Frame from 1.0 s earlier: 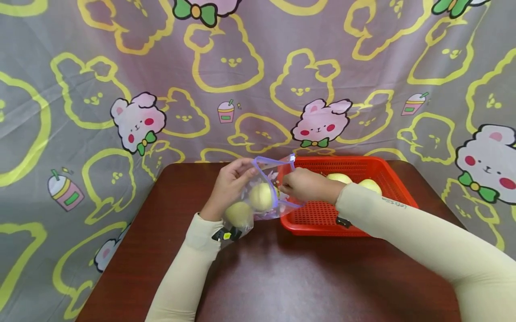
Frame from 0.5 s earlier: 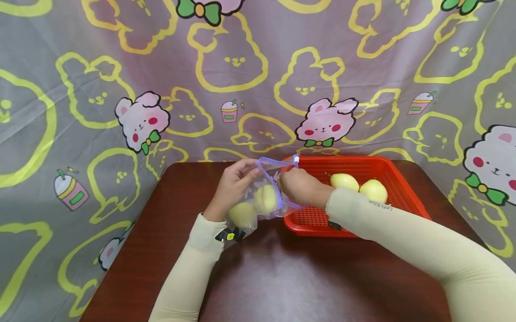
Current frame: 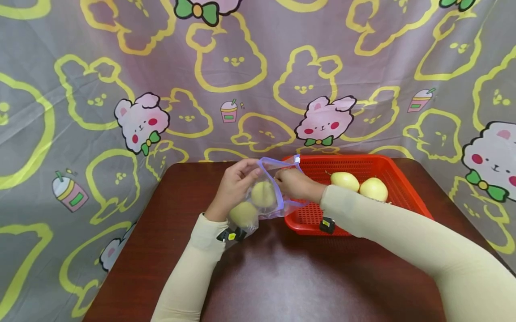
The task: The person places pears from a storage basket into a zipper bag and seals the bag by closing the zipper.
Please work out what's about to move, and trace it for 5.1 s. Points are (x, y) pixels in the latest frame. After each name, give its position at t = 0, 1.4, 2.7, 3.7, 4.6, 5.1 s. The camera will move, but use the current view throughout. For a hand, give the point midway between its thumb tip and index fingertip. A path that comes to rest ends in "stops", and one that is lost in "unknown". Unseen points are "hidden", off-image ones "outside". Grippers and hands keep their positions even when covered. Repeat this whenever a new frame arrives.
yellow pear: (244, 216) (237, 225) stops
yellow pear: (264, 194) (250, 203) stops
right hand: (274, 186) (323, 173) (326, 177) (345, 171) (357, 171) (359, 170)

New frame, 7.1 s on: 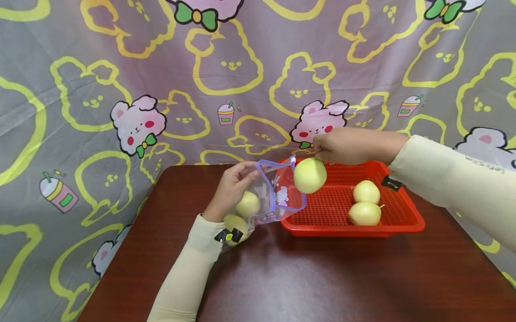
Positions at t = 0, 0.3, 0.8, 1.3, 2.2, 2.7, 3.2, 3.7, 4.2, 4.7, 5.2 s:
yellow pear: (310, 175) (298, 180) (289, 183) (279, 181) (271, 183) (267, 184) (258, 212) stops
right hand: (320, 157) (309, 164) (302, 168) (295, 176) (287, 182) (282, 182) (284, 183) (304, 177) (326, 164) (346, 154) (359, 162)

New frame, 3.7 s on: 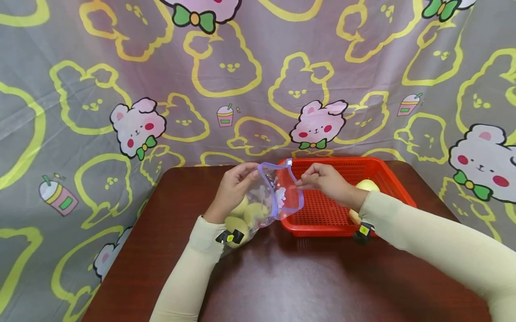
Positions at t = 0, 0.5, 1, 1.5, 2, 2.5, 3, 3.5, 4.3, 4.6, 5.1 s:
right hand: (303, 178) (325, 164) (345, 154) (358, 162) (365, 183) (371, 197) (372, 206) (369, 214) (379, 223) (383, 219) (376, 215)

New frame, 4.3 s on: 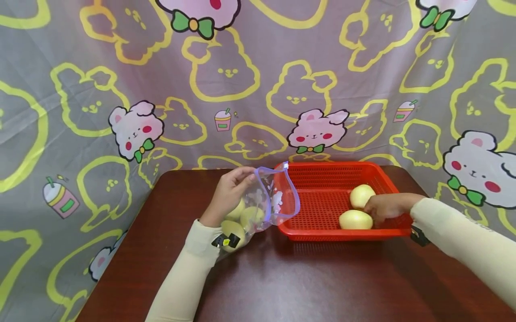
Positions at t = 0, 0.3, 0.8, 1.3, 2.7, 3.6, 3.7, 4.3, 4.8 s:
yellow pear: (356, 220) (353, 220) (347, 218) (345, 209) (342, 197) (336, 191) (334, 191) (325, 189) (314, 188)
right hand: (376, 225) (379, 221) (372, 218) (363, 205) (355, 192) (349, 184) (348, 183) (338, 179) (328, 177)

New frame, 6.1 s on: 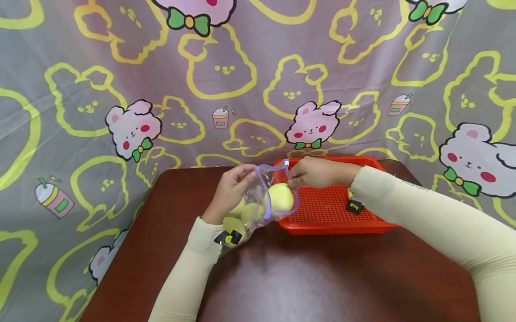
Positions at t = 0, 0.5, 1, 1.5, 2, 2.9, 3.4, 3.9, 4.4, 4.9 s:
yellow pear: (279, 199) (270, 201) (258, 207) (254, 210) (247, 217) (252, 217) stops
right hand: (290, 187) (285, 194) (280, 204) (272, 204) (271, 211) (295, 197) (319, 184) (335, 173) (346, 169) (351, 173)

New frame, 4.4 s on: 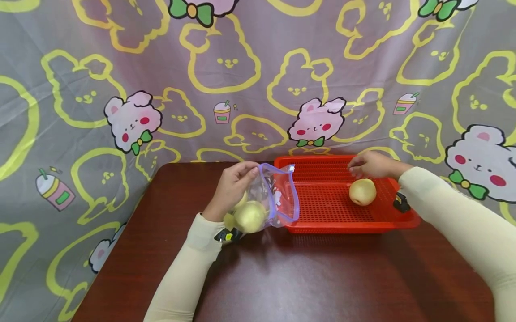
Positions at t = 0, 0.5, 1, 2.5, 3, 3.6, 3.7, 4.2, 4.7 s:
yellow pear: (362, 191) (362, 191) (362, 191) (341, 192) (343, 193) (358, 197) (359, 197) (348, 185) (351, 191)
right hand: (350, 170) (355, 175) (354, 180) (329, 193) (326, 196) (342, 187) (344, 184) (352, 173) (352, 175)

